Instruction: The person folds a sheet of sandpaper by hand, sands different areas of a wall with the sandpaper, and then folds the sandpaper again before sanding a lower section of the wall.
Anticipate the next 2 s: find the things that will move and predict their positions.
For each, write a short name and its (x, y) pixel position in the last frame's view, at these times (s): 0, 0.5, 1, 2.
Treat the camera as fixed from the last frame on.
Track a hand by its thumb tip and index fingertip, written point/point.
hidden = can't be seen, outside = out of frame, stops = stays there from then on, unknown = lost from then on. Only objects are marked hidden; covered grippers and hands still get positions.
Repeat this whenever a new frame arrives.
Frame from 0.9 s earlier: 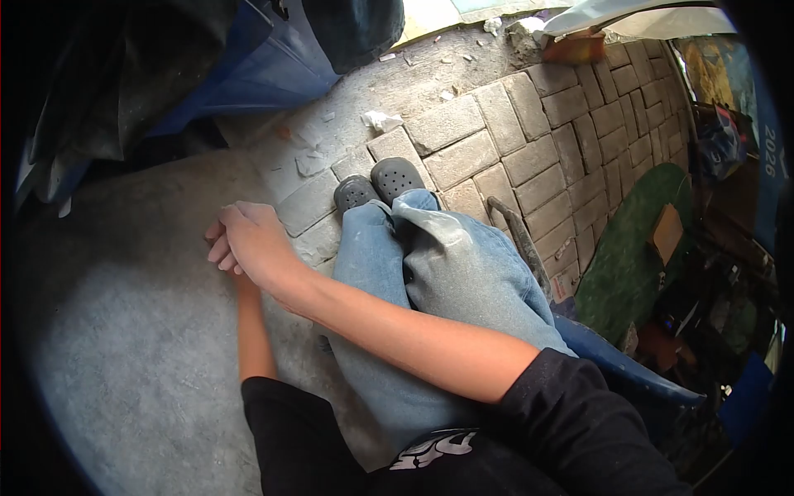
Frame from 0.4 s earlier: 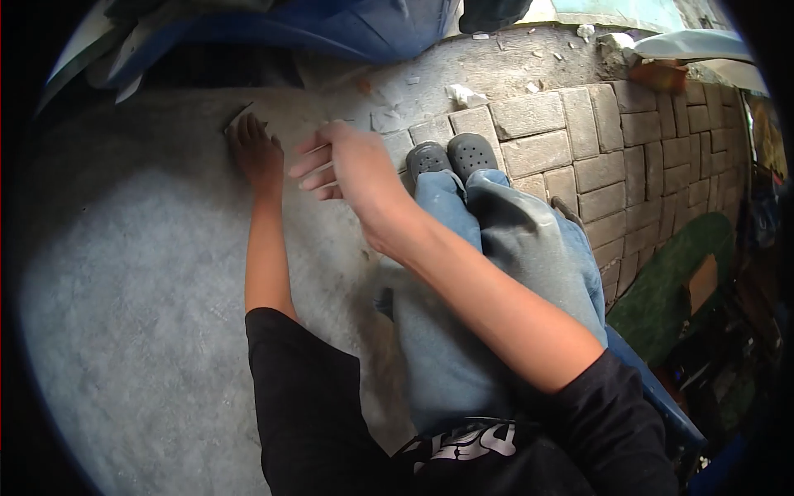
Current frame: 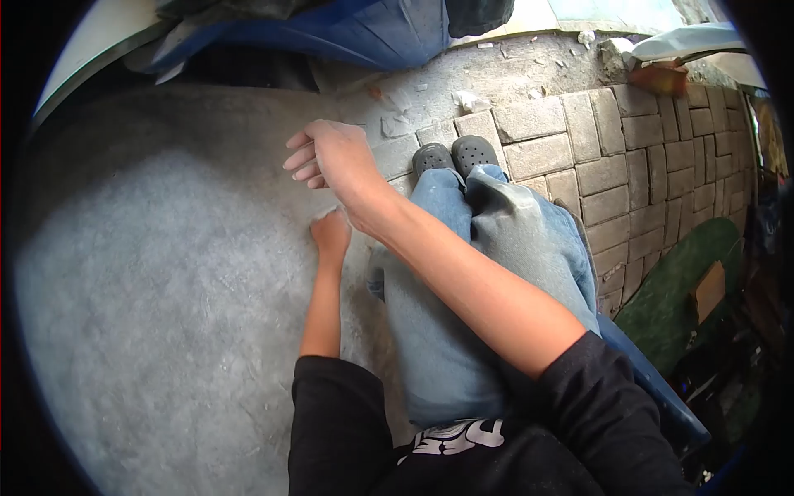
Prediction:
folded sheet of sandpaper: (329, 213) (322, 345) (352, 479) (485, 495)
left hand: (340, 210)/(332, 201) (313, 361)/(311, 344) (352, 483)/(339, 474) outside
right hand: (314, 129)/(294, 148) (322, 366)/(301, 339) (386, 480)/(387, 473) outside/(519, 489)

